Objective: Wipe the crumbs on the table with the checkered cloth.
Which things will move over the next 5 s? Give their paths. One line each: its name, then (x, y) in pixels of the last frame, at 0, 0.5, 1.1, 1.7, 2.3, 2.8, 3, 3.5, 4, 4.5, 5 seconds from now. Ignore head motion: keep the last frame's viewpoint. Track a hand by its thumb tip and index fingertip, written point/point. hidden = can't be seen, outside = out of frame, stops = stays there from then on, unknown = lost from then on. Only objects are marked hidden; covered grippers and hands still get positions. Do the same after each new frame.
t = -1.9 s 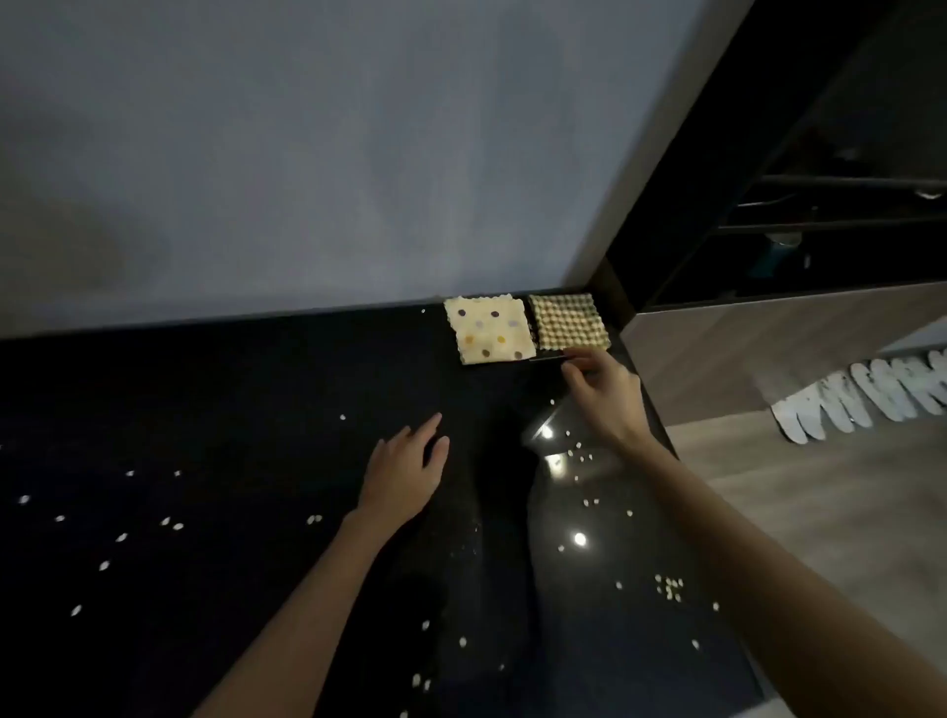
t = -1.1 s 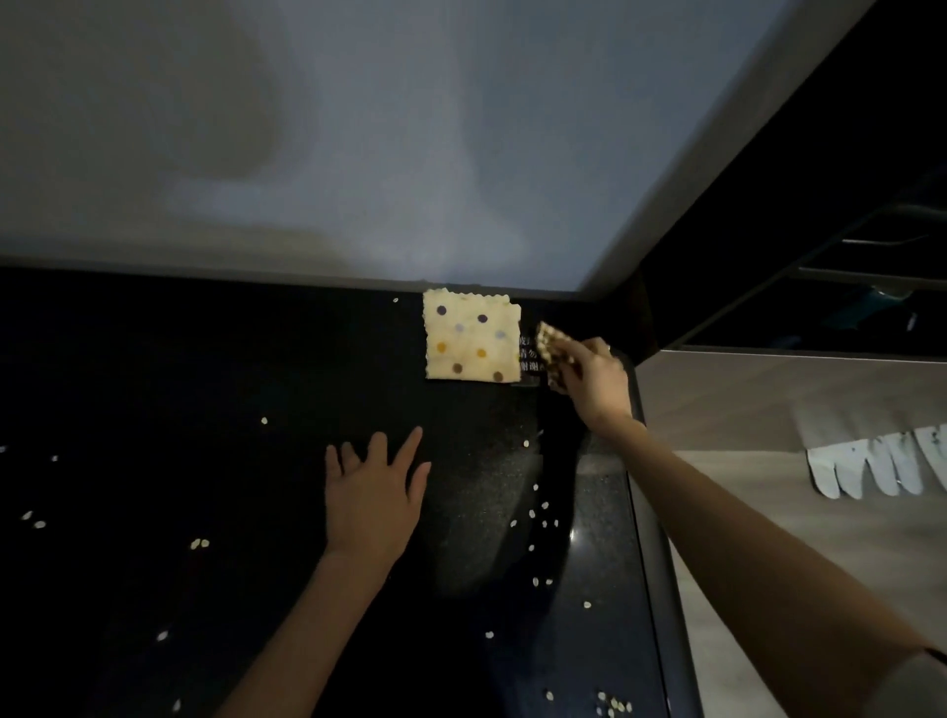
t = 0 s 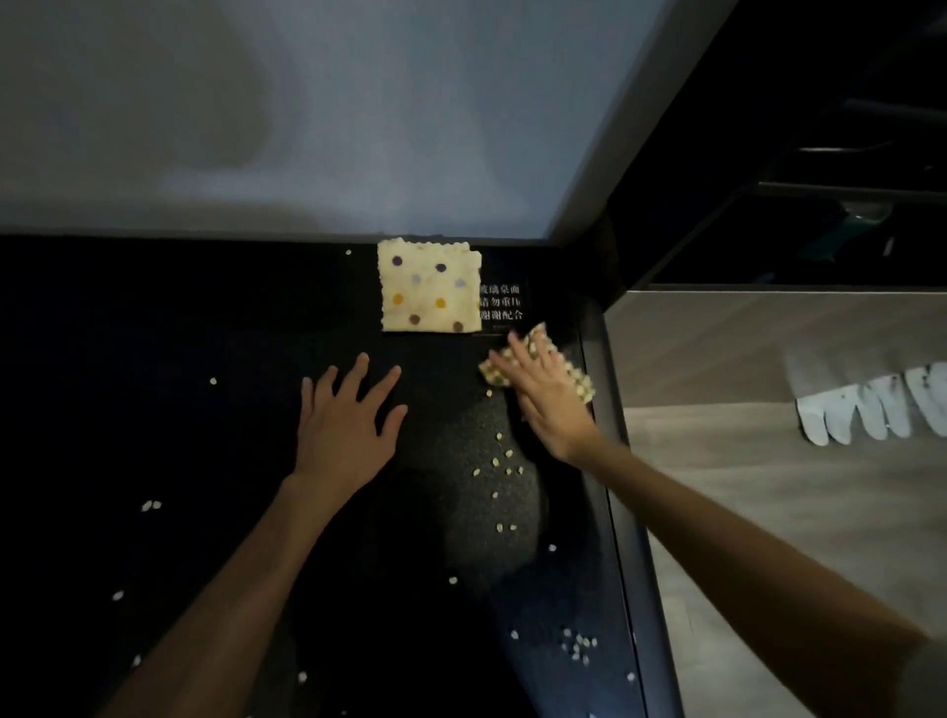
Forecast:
checkered cloth: (537, 369) (577, 355) (541, 281) (484, 545) outside (483, 587) (528, 628) (604, 559) (453, 529) (569, 387) (547, 264)
pale crumbs: (503, 468) (503, 468) (503, 468) (458, 580) (466, 567) (432, 573) (446, 571) (446, 571) (419, 568) (412, 577) (412, 577)
left hand: (402, 405)/(393, 363) (408, 398)/(397, 368) (411, 399)/(400, 360) (378, 476)/(403, 426) (397, 509)/(422, 466) (364, 501)/(414, 462) (365, 500)/(416, 460) (375, 474)/(417, 424) (350, 483)/(392, 436) (377, 450)/(403, 401) (367, 451)/(396, 399)
right hand: (523, 392)/(496, 349) (590, 384)/(574, 334) (522, 285)/(512, 260) (478, 552)/(447, 505) outside/(657, 670) (464, 572)/(478, 519) (553, 599)/(550, 554) (582, 551)/(613, 504) (443, 525)/(434, 483) (576, 396)/(577, 362) (551, 273)/(559, 244)

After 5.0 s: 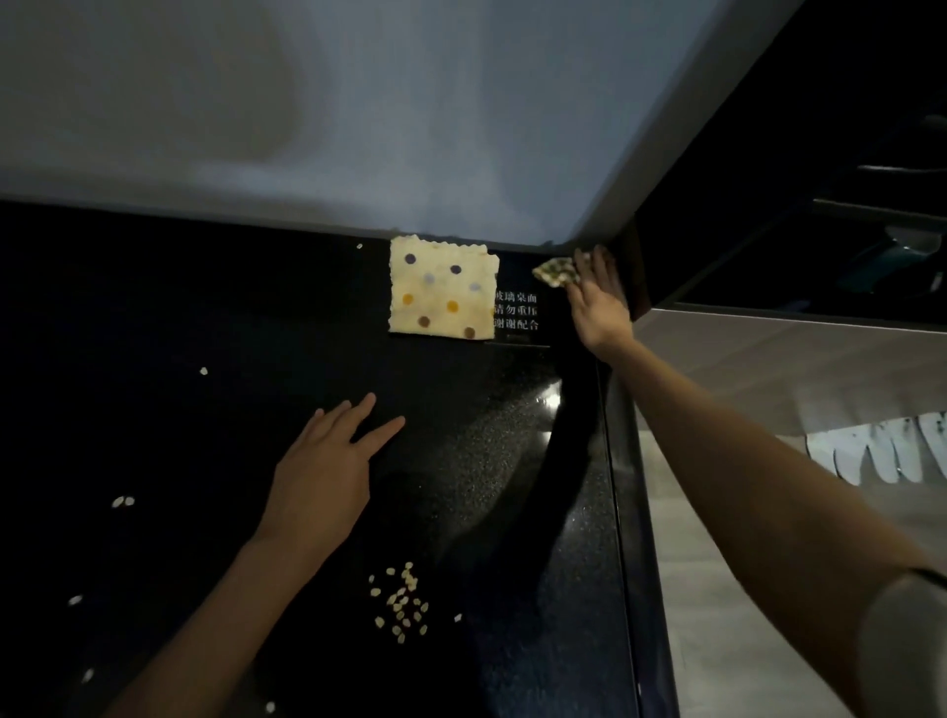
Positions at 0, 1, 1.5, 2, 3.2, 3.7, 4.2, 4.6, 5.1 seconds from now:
checkered cloth: (568, 274) (600, 622) (448, 611) outside (463, 570) (421, 408) (340, 585) outside outside
pale crumbs: (401, 603) (401, 603) (381, 606) (297, 595) stops
left hand: (364, 459)/(399, 405) (289, 574)/(331, 512) (252, 591)/(315, 516) (266, 591)/(314, 518) outside/(62, 697) outside/(51, 672) outside/(24, 714) outside outside
right hand: (572, 284)/(583, 254) (619, 662)/(626, 588) (449, 648)/(438, 565) outside (468, 599)/(489, 541) (386, 414)/(403, 367) (347, 584)/(325, 554) outside outside

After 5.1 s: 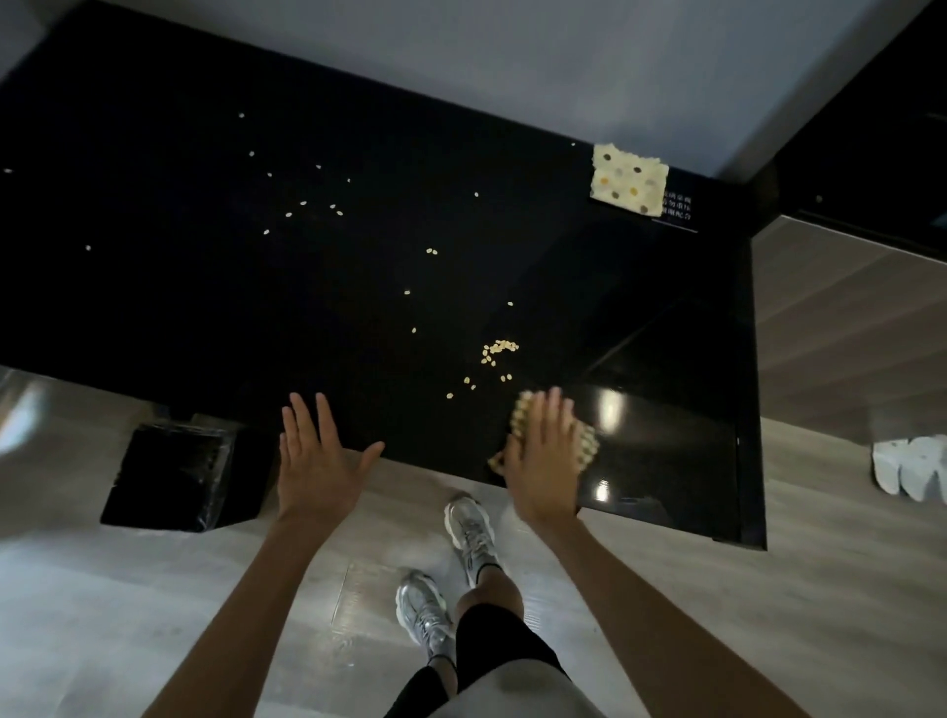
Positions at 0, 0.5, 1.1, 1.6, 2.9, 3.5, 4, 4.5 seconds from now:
checkered cloth: (545, 435) (601, 414) (675, 487) (371, 392) (489, 344) (374, 299) (536, 335) (373, 271)
pale crumbs: (497, 351) (497, 351) (497, 351) (497, 351) (465, 346) (302, 341) stops
left hand: (378, 445)/(313, 396) (378, 448)/(312, 398) (357, 455)/(311, 412) (170, 414)/(143, 388) (272, 378)/(258, 378) (273, 398)/(262, 395) (278, 378)/(255, 403) (278, 389)/(257, 392)
right hand: (516, 430)/(543, 391) (625, 428)/(599, 418) (643, 481)/(671, 456) (336, 398)/(372, 363) (474, 352)/(497, 325) (392, 294)/(374, 293) (536, 337)/(558, 316) (363, 292)/(372, 251)

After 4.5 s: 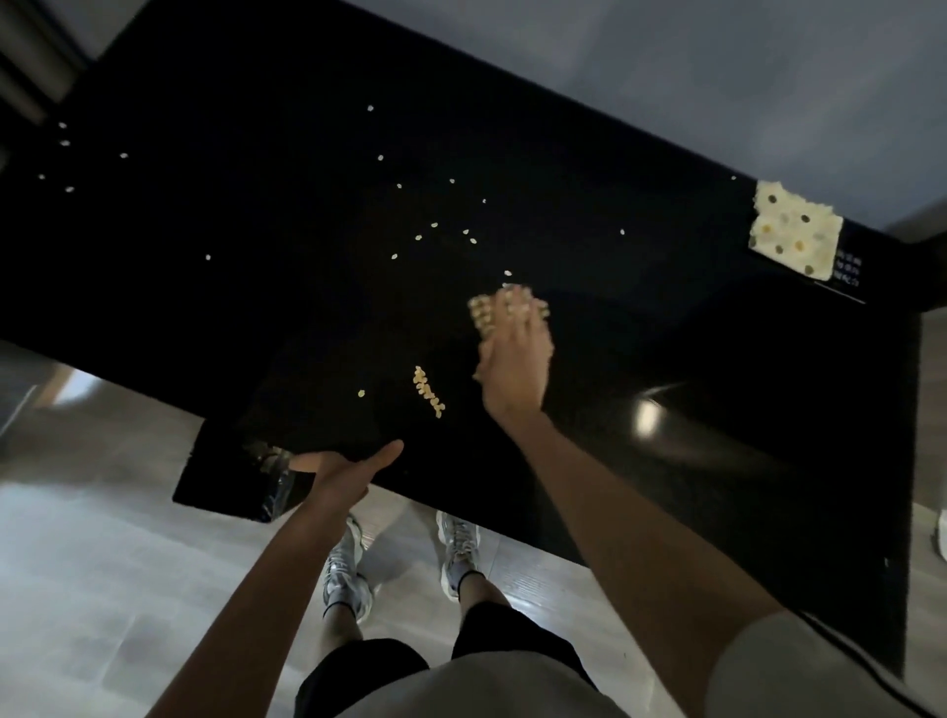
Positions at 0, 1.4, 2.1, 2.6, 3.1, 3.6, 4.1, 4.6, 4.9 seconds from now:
checkered cloth: (506, 315) (425, 334) (690, 359) (773, 178) (703, 186) (701, 227) (653, 252) (718, 194) (622, 153)
left hand: (399, 442)/(369, 432) (403, 448)/(361, 436) (556, 343)/(554, 293) (583, 251)/(581, 217) (562, 248)/(566, 209) (539, 257)/(560, 199) (541, 256)/(560, 195) (530, 227)/(548, 182) (520, 237)/(548, 184)
right hand: (492, 338)/(507, 292) (425, 355)/(400, 321) (683, 347)/(709, 319) (757, 218)/(809, 154) (692, 208)/(689, 154) (701, 265)/(713, 198) (633, 266)/(635, 221) (703, 201)/(712, 160) (616, 171)/(592, 140)

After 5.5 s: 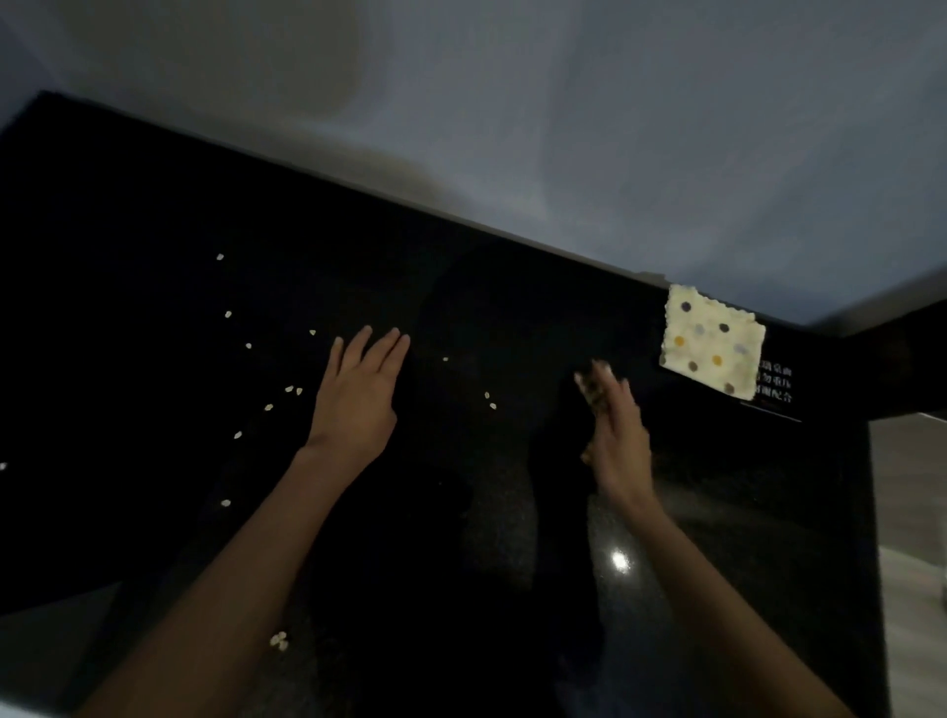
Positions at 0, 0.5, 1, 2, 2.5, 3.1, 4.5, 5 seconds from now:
checkered cloth: (595, 395) (388, 339) (542, 280) (547, 336) (354, 334) (642, 399) (247, 330) (130, 529)
left hand: (381, 395)/(401, 325) (274, 414)/(274, 363) (267, 408)/(259, 362) (254, 426)/(244, 361) (231, 432)/(236, 369) (265, 436)/(263, 374) (101, 515)/(72, 461) (27, 716)/outside
right hand: (603, 415)/(595, 362) (379, 355)/(360, 304) (530, 290)/(520, 245) (555, 363)/(536, 311) (358, 353)/(326, 306) (629, 413)/(629, 358) (235, 344)/(189, 324) (114, 542)/(63, 518)

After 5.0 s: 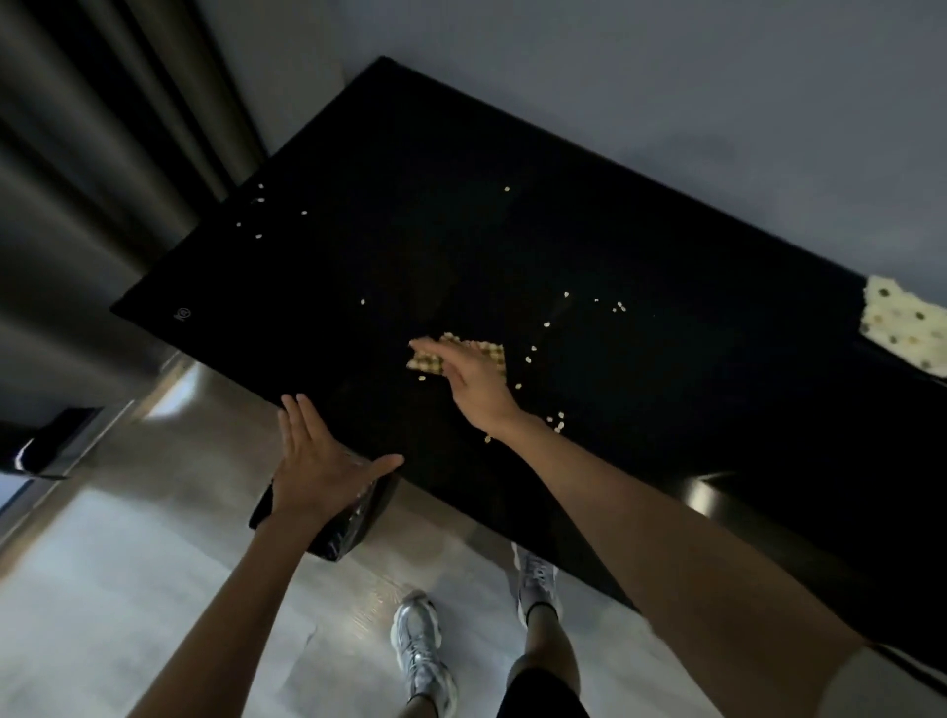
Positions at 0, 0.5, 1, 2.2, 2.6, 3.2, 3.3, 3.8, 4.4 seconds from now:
checkered cloth: (460, 358) (679, 354) (601, 289) (619, 443) (426, 381) (260, 384) (253, 389) (442, 440) (246, 351)
pale crumbs: (555, 423) (555, 423) (555, 423) (555, 423) (424, 427) (216, 432) (185, 445) hidden hidden
left hand: (402, 460)/(301, 396) (400, 458)/(315, 413) (408, 452)/(314, 402) (276, 432)/(269, 388) (177, 352)/(161, 308) (198, 350)/(142, 280) (198, 350)/(142, 279) (198, 349)/(142, 278) (191, 332)/(145, 274)
right hand: (449, 365)/(418, 339) (687, 379)/(693, 331) (596, 297)/(584, 255) (602, 451)/(622, 414) (432, 392)/(439, 349) (260, 396)/(253, 356) (261, 401)/(249, 361) (438, 456)/(457, 420) (260, 366)/(263, 323)

